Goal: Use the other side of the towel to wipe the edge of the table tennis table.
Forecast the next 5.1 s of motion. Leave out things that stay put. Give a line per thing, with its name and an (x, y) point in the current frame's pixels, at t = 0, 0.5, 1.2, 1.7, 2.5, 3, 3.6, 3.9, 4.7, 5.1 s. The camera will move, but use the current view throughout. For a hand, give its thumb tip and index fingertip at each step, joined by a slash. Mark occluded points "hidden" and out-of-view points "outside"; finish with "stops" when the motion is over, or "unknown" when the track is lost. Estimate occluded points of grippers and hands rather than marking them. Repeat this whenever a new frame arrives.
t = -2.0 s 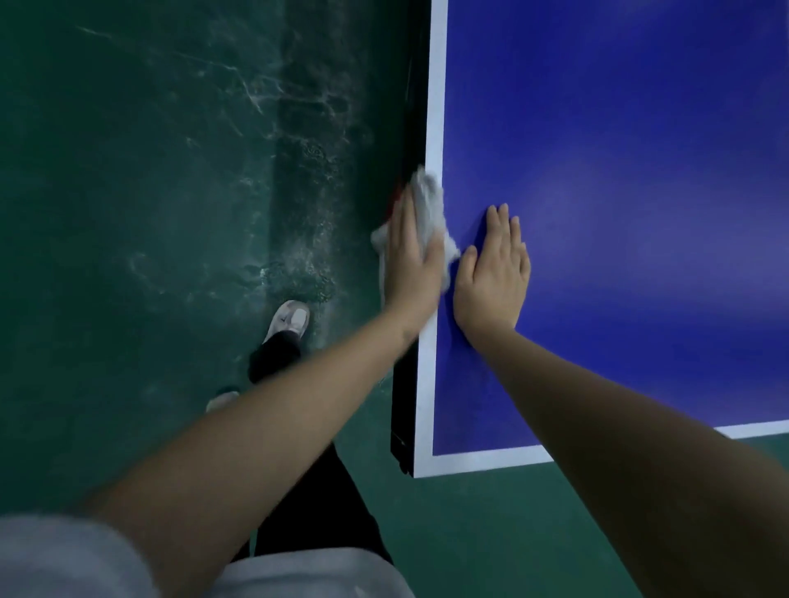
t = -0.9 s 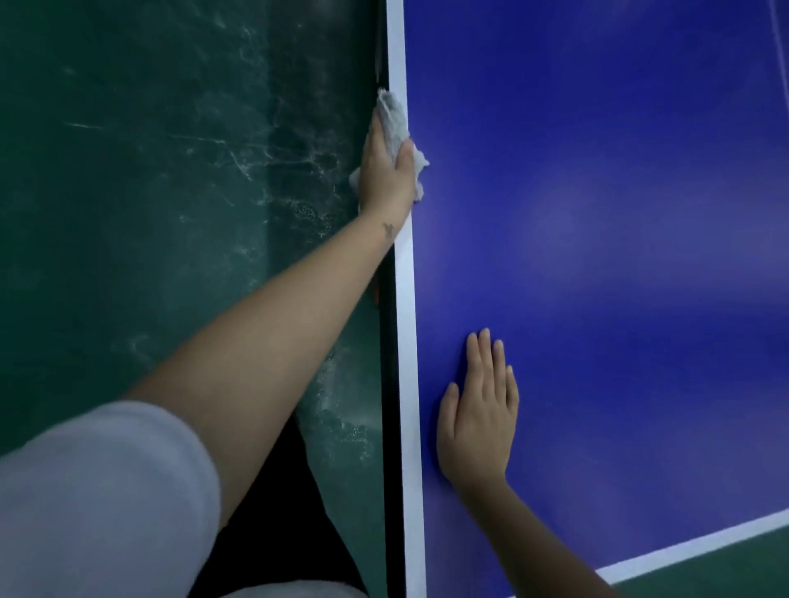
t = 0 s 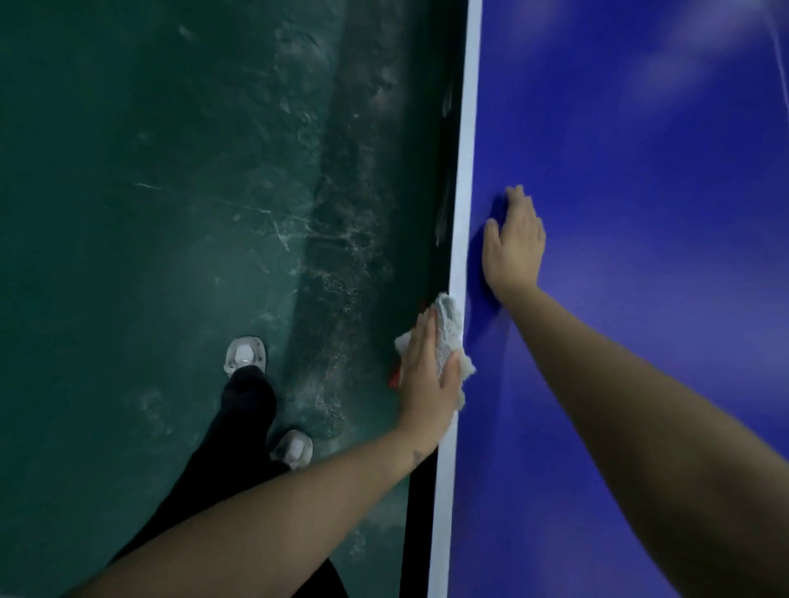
light gray towel: (444, 345) (446, 203) (455, 127) (461, 53) outside outside outside outside outside outside
left hand: (455, 348)/(433, 305) (457, 202)/(437, 169) (466, 131)/(450, 97) (468, 47)/(452, 32) outside outside outside outside outside outside
right hand: (495, 220)/(511, 188) (485, 163)/(495, 133) (484, 163)/(494, 141) (485, 166)/(493, 144) outside outside outside outside outside outside

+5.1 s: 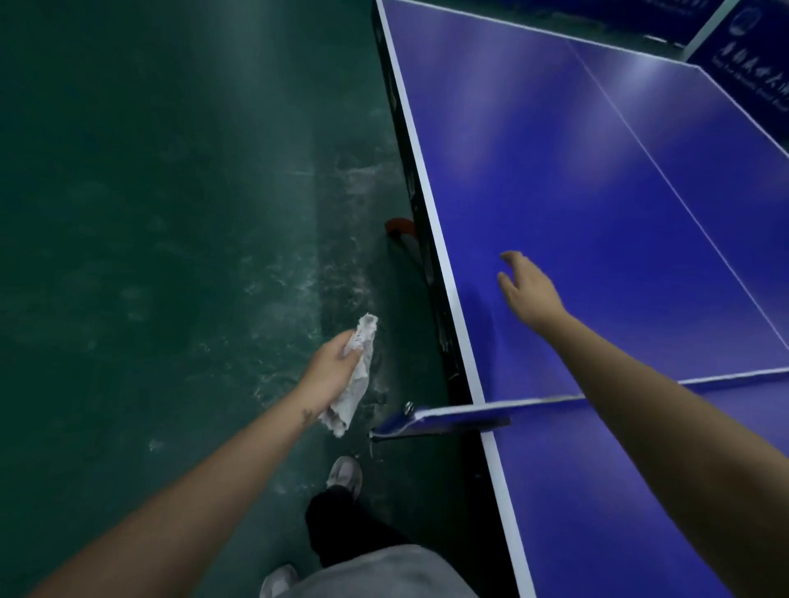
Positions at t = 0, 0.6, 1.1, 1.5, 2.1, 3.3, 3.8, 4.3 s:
light gray towel: (355, 375) (444, 328) (425, 254) (435, 296) (416, 204) (398, 118) (403, 135) (395, 94)
left hand: (358, 345)/(361, 331) (454, 326)/(435, 313) (428, 257)/(420, 251) (440, 294)/(428, 282) (420, 210)/(413, 201) (402, 113)/(395, 113) (408, 136)/(397, 127) (402, 96)/(391, 86)
right hand: (500, 273)/(505, 255) (459, 307)/(467, 282) (460, 307)/(468, 283) (462, 310)/(470, 289) (437, 178)/(442, 162) (436, 179)/(443, 169) (417, 86)/(423, 74) (401, 55)/(407, 46)

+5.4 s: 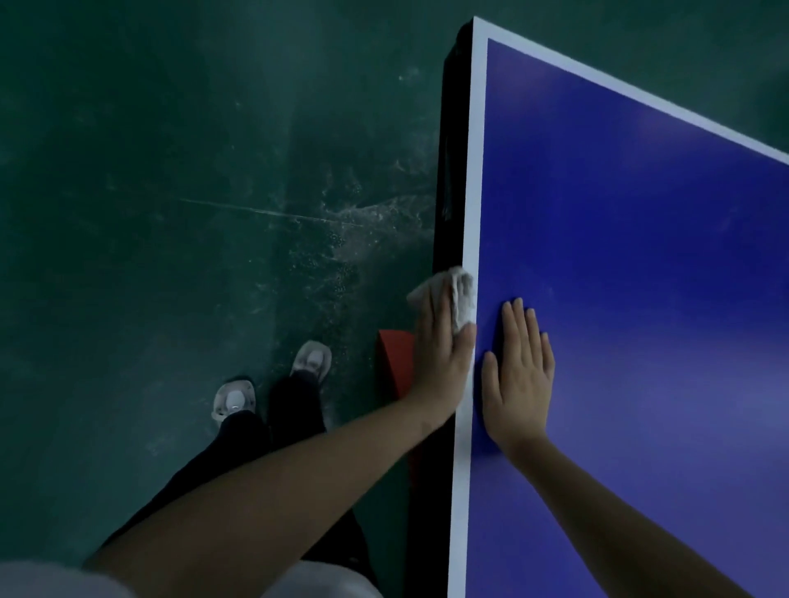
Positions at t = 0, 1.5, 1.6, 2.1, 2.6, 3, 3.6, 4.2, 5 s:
light gray towel: (451, 306) (468, 28) (473, 25) (519, 46) (576, 112) (661, 125) (591, 61) (495, 44) (654, 137)
left hand: (469, 318)/(448, 274) (474, 38)/(464, 10) (477, 37)/(480, 4) (505, 69)/(557, 71) (563, 145)/(599, 157) (648, 158)/(677, 167) (575, 71)/(619, 67) (507, 46)/(519, 57) (675, 138)/(665, 143)
right hand: (492, 348)/(508, 303) (522, 98)/(553, 75) (529, 91)/(558, 75) (590, 156)/(627, 164) (548, 194)/(566, 225) (545, 197)/(557, 229) (547, 197)/(564, 225) (653, 126)/(679, 145) (646, 126)/(670, 149)

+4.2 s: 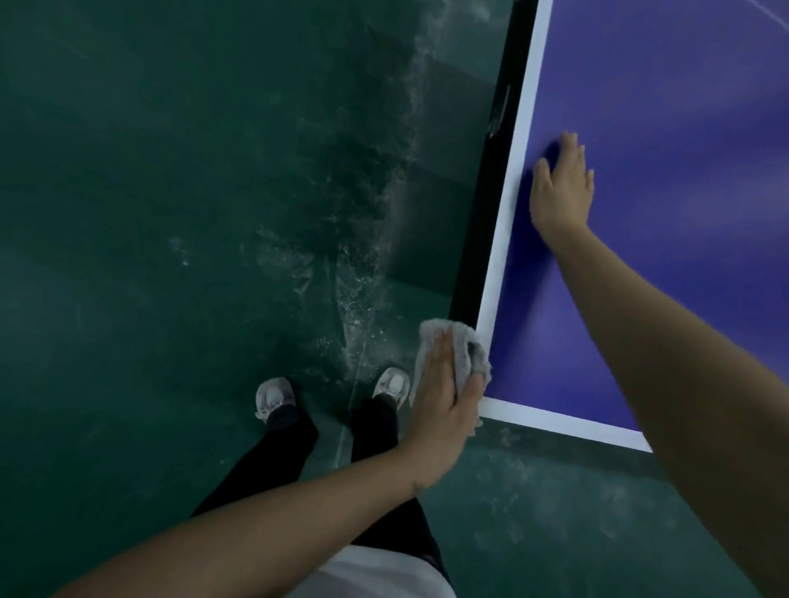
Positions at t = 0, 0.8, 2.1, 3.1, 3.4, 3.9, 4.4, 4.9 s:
light gray towel: (454, 364) (504, 114) outside outside outside outside outside outside
left hand: (480, 367)/(452, 322) (533, 105)/(506, 92) outside outside outside outside outside outside
right hand: (547, 163)/(570, 132) (542, 169)/(563, 138) (602, 28)/(633, 11) outside outside outside outside outside

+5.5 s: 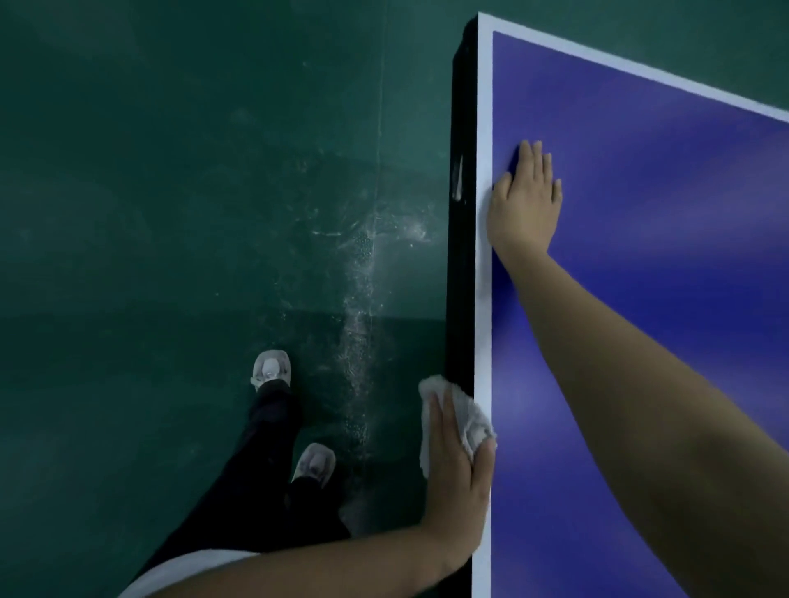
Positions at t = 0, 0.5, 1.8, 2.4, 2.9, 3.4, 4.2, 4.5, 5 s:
light gray towel: (456, 425) (462, 215) (468, 33) (490, 27) (556, 57) (652, 104) (637, 101) (742, 121) (679, 107)
left hand: (485, 433)/(443, 389) (483, 212)/(450, 182) (485, 21)/(456, 5) (497, 29)/(503, 32) (579, 56)/(578, 61) (682, 97)/(658, 106) (661, 102)/(651, 110) (764, 121)/(757, 133) (698, 117)/(692, 113)
right hand: (513, 173)/(533, 139) (518, 181)/(530, 146) (504, 177)/(523, 156) (506, 178)/(519, 153) (685, 106)/(719, 114) (689, 110)/(720, 114) (692, 102)/(716, 118) (693, 103)/(709, 121) (683, 111)/(713, 121)

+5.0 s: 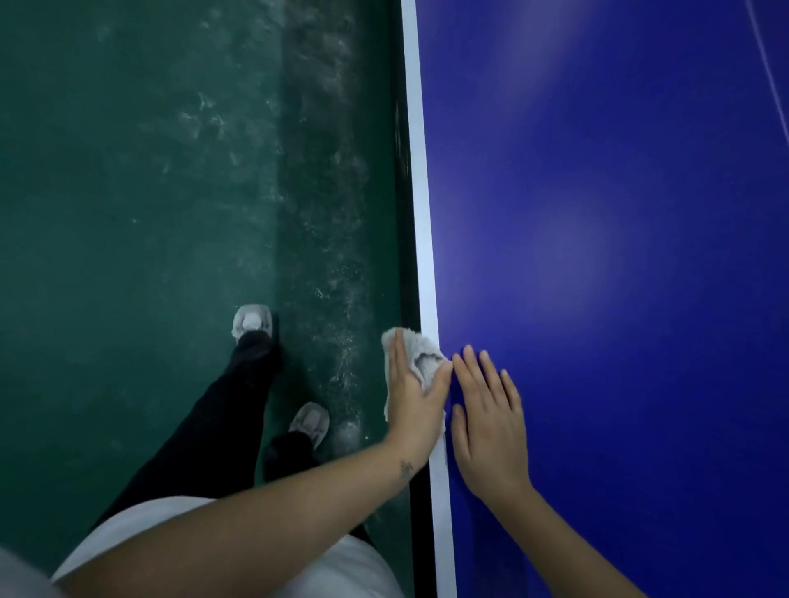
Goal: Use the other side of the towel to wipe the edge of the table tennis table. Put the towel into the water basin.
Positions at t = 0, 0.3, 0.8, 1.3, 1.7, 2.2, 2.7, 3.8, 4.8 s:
light gray towel: (415, 364) (407, 266) (398, 122) (397, 159) (391, 31) outside outside outside (265, 26)
left hand: (448, 359)/(400, 324) (440, 253)/(396, 232) (424, 106)/(388, 95) (425, 152)/(383, 132) (414, 14)/(383, 10) outside outside outside (267, 14)/(273, 61)
right hand: (461, 400)/(462, 349) (455, 350)/(448, 312) (452, 17)/outside (449, 14)/outside (451, 26)/outside (444, 14)/(451, 10) (444, 15)/outside outside (261, 67)/(260, 78)

